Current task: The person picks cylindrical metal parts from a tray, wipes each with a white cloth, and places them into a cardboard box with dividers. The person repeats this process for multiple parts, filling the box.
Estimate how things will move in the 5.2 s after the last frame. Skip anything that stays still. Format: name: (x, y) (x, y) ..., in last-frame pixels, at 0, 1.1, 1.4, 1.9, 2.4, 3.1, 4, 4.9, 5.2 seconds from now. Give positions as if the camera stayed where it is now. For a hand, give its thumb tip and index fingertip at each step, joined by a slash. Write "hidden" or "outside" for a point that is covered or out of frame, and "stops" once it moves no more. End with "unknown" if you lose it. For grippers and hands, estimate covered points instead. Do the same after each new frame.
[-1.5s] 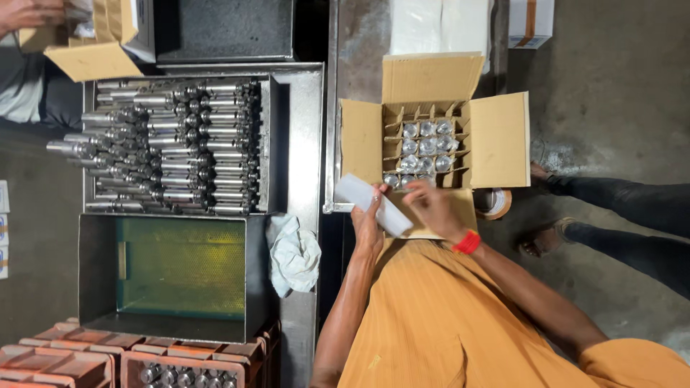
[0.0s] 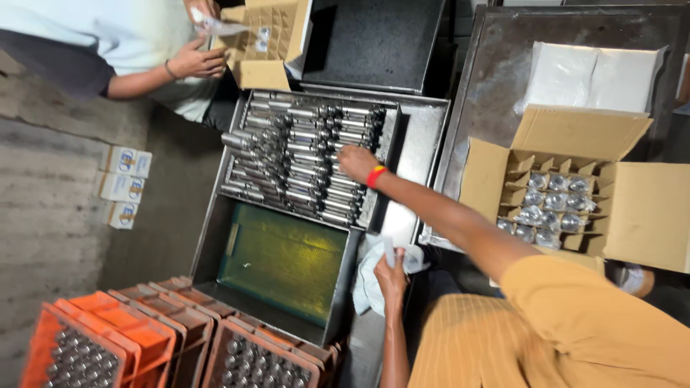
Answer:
cylindrical metal part: (347, 158) (505, 239) (531, 247) (552, 241) (564, 237) stops
cylindrical metal part: hidden hidden hidden hidden hidden hidden (361, 150) (414, 195) (477, 230)
bunch of small plastic bags: (395, 254) (475, 236) (483, 250) (467, 257) (474, 239) (453, 235) (399, 250) (397, 230) (453, 227)
left hand: (400, 248)/(401, 253) (479, 234)/(486, 227) (493, 219)/(499, 220) (482, 234)/(482, 234) (479, 224)/(479, 216) (443, 239)/(447, 237) (400, 248)/(405, 250) (402, 227)/(409, 229) (456, 224)/(462, 219)
right hand: (334, 165)/(337, 158) (494, 244)/(503, 228) (513, 265)/(522, 234) (533, 238)/(542, 232) (548, 231)/(545, 230) (467, 241)/(470, 237) (350, 160)/(353, 148) (411, 200)/(423, 184) (475, 237)/(481, 222)

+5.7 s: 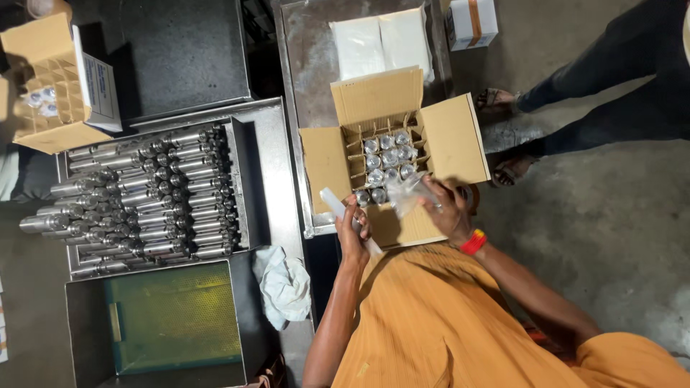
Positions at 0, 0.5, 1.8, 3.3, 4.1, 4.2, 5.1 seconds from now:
cylindrical metal part: (415, 191) (429, 180) (437, 184) stops
cylindrical metal part: hidden hidden hidden (317, 217) (365, 184) (359, 179) (365, 181)
bunch of small plastic bags: (349, 221) (358, 214) (339, 245) (319, 217) hidden hidden hidden
left hand: (353, 202)/(356, 198) (351, 201)/(358, 197) (336, 240)/(324, 220) (312, 211)/(310, 204) (318, 214)/(314, 208) (318, 215)/(314, 209) (377, 168)/(354, 152)
right hand: (419, 202)/(422, 179) (420, 171)/(425, 168) (336, 235)/(345, 237) (341, 217)/(341, 196) (382, 185)/(370, 177) (374, 179)/(367, 174) (407, 116)/(405, 115)

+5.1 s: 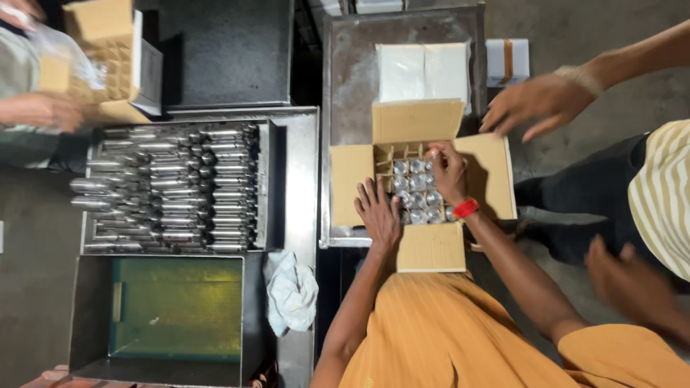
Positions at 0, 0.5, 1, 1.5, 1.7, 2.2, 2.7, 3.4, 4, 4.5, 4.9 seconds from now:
cylindrical metal part: (352, 209) (333, 215) stops
left hand: (397, 190)/(377, 171) (371, 212)/(360, 199) (370, 246)/(364, 241) (409, 256)/(407, 258) (407, 255)/(404, 257) (420, 213)/(413, 194) (419, 201)/(413, 186) (430, 194)/(417, 183) (428, 196)/(418, 187) (419, 223)/(415, 209) (388, 248)/(381, 236)
right hand: (435, 144)/(433, 143) (472, 217)/(464, 213) (474, 227)/(469, 222) (427, 287)/(440, 251) (433, 278)/(436, 246) (457, 258)/(467, 243) outside outside outside (467, 304)/(472, 297) (465, 238)/(460, 231)

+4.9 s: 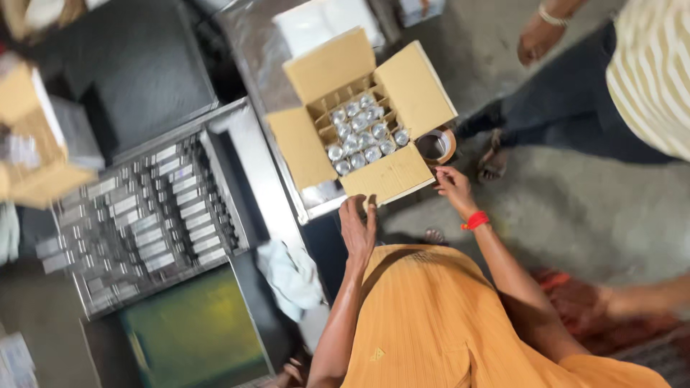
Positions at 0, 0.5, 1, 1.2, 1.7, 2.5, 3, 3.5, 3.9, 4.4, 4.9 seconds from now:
left hand: (371, 206)/(362, 198) (363, 266)/(356, 264) (365, 325)/(365, 324) (390, 347)/(390, 346) (376, 358)/(370, 359) (253, 358)/(224, 375) (260, 350)/(244, 356) (257, 351)/(243, 353) (254, 351)/(243, 352) (257, 354)/(248, 353) (259, 361)/(248, 368)
right hand: (437, 169)/(432, 166) (411, 218)/(409, 216) (398, 238)/(397, 238) (392, 246)/(392, 243) (419, 239)/(419, 237) (208, 277)/(196, 247) (318, 321)/(325, 292) (269, 293)/(255, 244) (299, 306)/(298, 263) (364, 279)/(361, 266) (375, 230)/(369, 222)

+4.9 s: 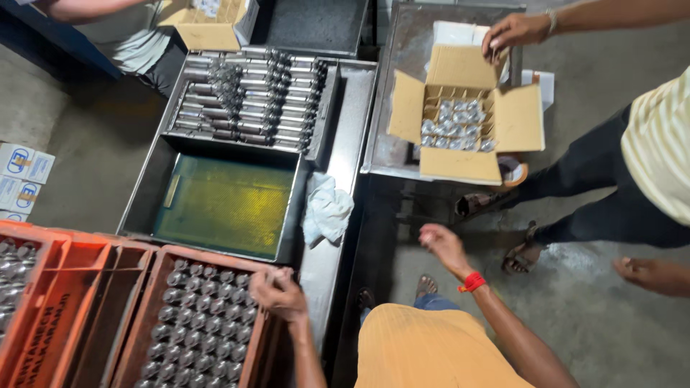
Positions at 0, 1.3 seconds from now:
left hand: (280, 266)/(264, 270) (325, 80)/(303, 37)
right hand: (423, 234)/(419, 227) (481, 265)/(480, 265)

